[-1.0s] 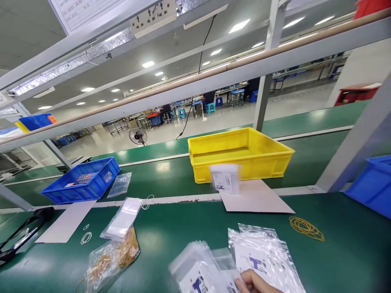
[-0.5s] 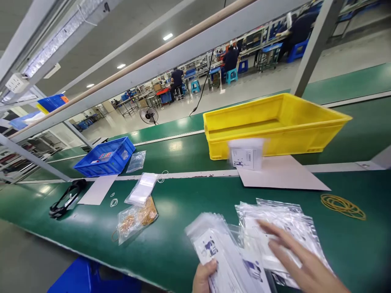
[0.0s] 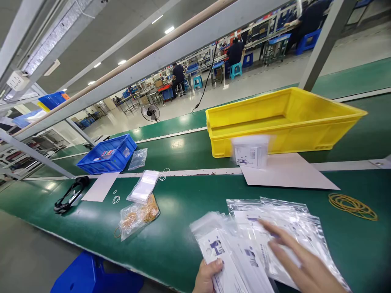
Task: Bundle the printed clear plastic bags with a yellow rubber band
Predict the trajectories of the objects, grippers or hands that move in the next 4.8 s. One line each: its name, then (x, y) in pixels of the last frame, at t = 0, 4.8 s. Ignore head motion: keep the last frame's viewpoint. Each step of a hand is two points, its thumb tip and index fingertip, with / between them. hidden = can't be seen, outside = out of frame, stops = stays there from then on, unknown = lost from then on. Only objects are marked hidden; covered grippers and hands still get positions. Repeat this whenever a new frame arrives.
handful of printed clear plastic bags: (227, 256) (205, 252)
left hand: (219, 260)/(226, 252) (202, 252)/(206, 242)

